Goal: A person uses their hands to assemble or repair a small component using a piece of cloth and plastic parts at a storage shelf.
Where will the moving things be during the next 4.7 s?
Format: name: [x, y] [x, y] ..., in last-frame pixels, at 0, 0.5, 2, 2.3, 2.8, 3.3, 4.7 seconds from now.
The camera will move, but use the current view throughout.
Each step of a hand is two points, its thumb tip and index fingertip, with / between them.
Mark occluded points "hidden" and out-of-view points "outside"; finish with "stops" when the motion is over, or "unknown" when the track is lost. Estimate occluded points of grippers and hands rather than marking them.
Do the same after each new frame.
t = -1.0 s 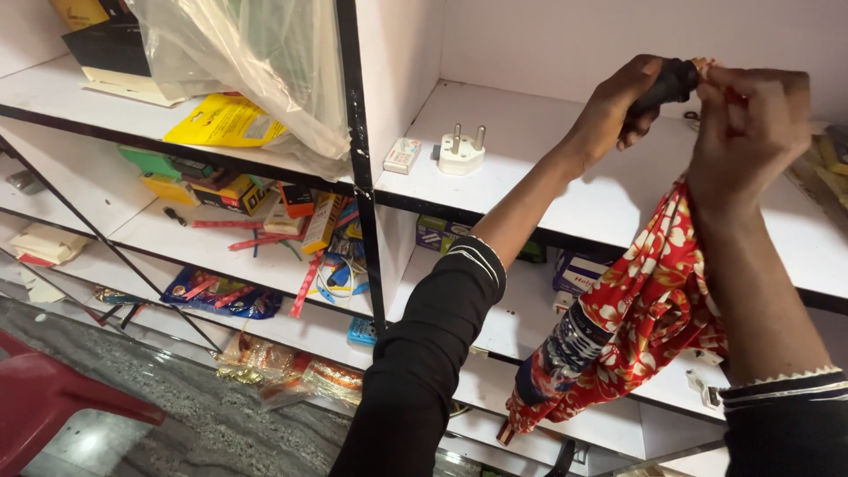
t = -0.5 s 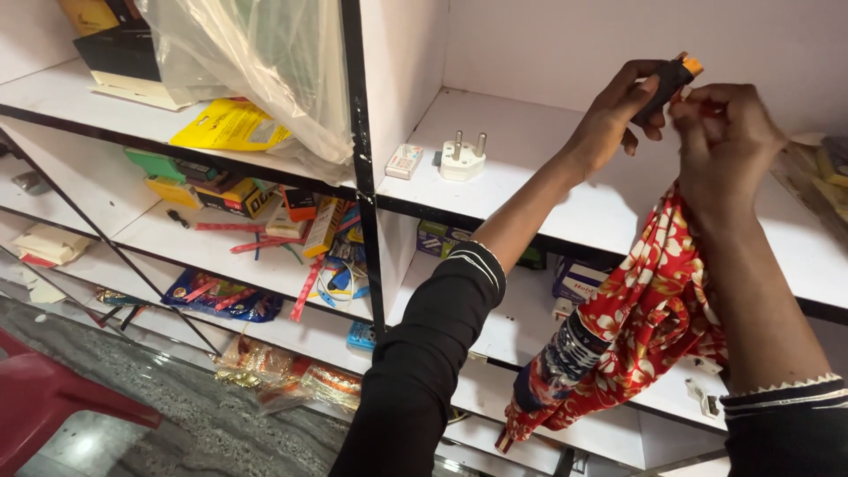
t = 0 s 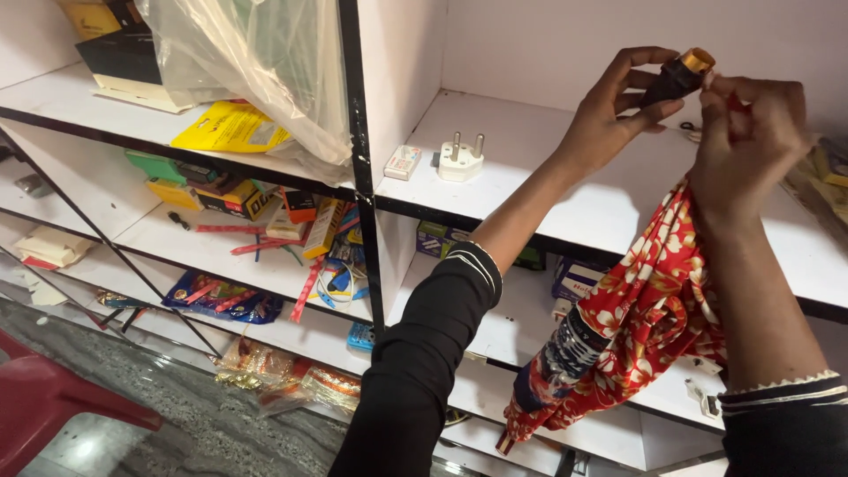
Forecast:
black connector with orange tip: [677, 78] [654, 81] [684, 87] [682, 96] [679, 92] [666, 93] [661, 122]
left hand: [677, 104]/[674, 52] [667, 95]/[654, 61] [667, 109]/[688, 56] [683, 110]/[691, 57] [671, 90]/[683, 69] [657, 86]/[672, 74] [663, 104]/[663, 117]
right hand: [708, 96]/[712, 97] [685, 112]/[688, 116] [679, 121]/[684, 116] [725, 102]/[720, 94] [710, 114]/[710, 106] [680, 114]/[682, 114] [683, 129]/[691, 126]

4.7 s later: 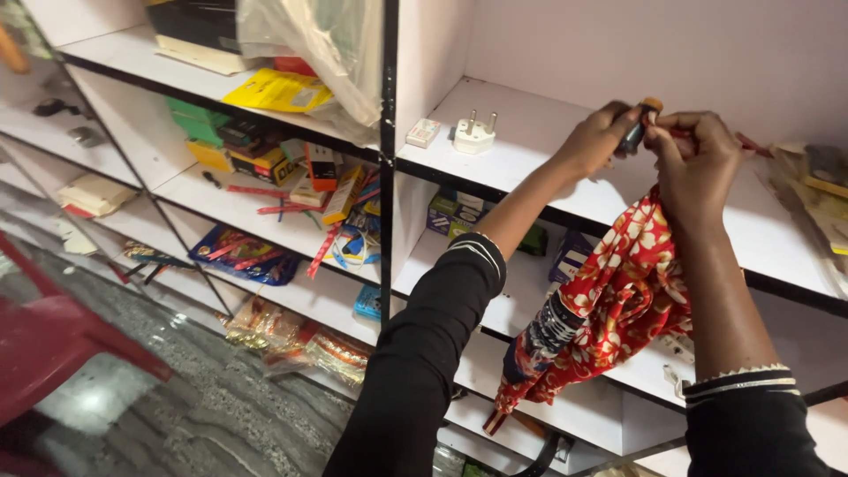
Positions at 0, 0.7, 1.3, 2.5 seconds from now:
black connector with orange tip: [639, 126] [621, 128] [599, 122] [605, 129]
red floral cloth: [603, 305] [590, 304] [578, 298] [565, 299]
left hand: [638, 109]/[641, 122] [618, 122]/[624, 114] [596, 116]/[604, 107] [592, 121]/[606, 114]
right hand: [652, 130]/[659, 128] [631, 156]/[633, 145] [615, 135]/[619, 128] [611, 147]/[610, 146]

